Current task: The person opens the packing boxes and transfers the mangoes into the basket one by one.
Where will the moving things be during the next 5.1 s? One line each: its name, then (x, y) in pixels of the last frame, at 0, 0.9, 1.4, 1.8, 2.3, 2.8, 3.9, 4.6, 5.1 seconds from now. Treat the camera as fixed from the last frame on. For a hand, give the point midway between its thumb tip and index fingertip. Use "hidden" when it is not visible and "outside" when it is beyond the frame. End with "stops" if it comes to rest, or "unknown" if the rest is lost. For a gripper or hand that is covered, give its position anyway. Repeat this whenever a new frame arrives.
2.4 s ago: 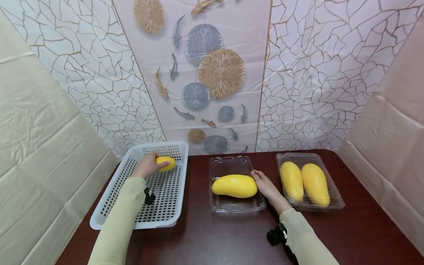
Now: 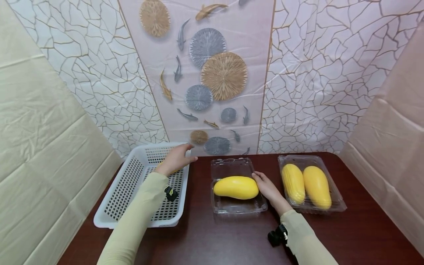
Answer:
large yellow mango: (236, 187) (236, 187) (236, 187) (237, 187) (239, 190) (241, 193) (242, 194) (242, 189) (244, 180)
left hand: (201, 151) (231, 164) (237, 175) (239, 182) (243, 189) (247, 192) (249, 195) (249, 188) (251, 179)

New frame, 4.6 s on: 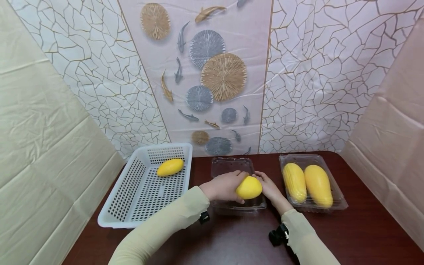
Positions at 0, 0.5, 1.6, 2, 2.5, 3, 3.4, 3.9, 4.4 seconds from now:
large yellow mango: (243, 188) (245, 179) (226, 159) (209, 149) (181, 143) (160, 155) (148, 163) (144, 174) (144, 173)
left hand: (250, 187) (252, 178) (234, 158) (217, 148) (190, 142) (169, 151) (157, 159) (154, 169) (155, 167)

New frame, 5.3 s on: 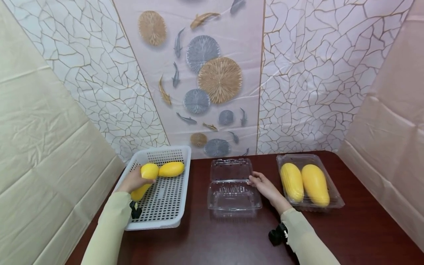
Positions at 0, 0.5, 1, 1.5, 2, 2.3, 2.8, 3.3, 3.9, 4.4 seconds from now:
left hand: (153, 173) (155, 176) (156, 172) (152, 168) (150, 161) (157, 156) (175, 149) (187, 151) (198, 156) (208, 159)

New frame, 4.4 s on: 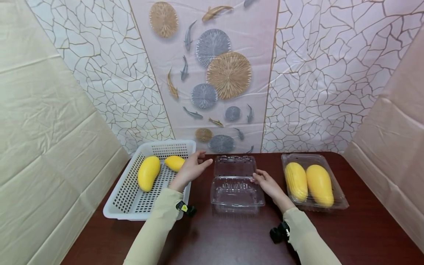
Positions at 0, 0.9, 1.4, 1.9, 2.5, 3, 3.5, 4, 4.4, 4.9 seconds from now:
open clear plastic clamshell box: (237, 184) (237, 184) (237, 184) (237, 184) (237, 185) (236, 186) (226, 180) (220, 177) (217, 178) (212, 177)
left hand: (213, 155) (221, 164) (224, 168) (230, 175) (219, 185) (214, 184) (207, 178) (201, 177) (199, 177) (197, 176)

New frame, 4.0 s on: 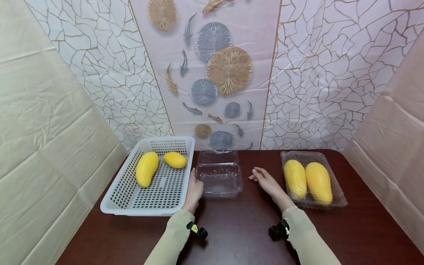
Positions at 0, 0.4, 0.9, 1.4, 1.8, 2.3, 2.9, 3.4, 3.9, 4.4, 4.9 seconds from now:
closed clear box of two mangoes: (310, 180) (310, 180) (310, 180) (310, 180) (310, 180) (310, 180) (310, 180) (310, 180) (310, 180) (310, 180) (303, 184)
left hand: (200, 174) (197, 174) (195, 172) (206, 171) (218, 173) (226, 171) (256, 185) (254, 186) (254, 190) (256, 193) (257, 196)
right hand: (258, 168) (258, 168) (257, 168) (257, 168) (258, 168) (257, 169) (261, 168) (297, 158) (341, 169) (333, 179) (327, 179)

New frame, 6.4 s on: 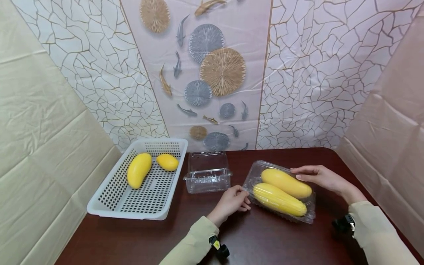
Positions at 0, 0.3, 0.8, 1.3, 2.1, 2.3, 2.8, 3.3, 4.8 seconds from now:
closed clear box of two mangoes: (281, 191) (281, 191) (280, 183) (281, 183) (280, 182) (278, 181) (277, 179) (275, 178) (272, 177)
right hand: (296, 174) (296, 172) (300, 163) (312, 175) (311, 191) (311, 191) (311, 189) (310, 184) (297, 179)

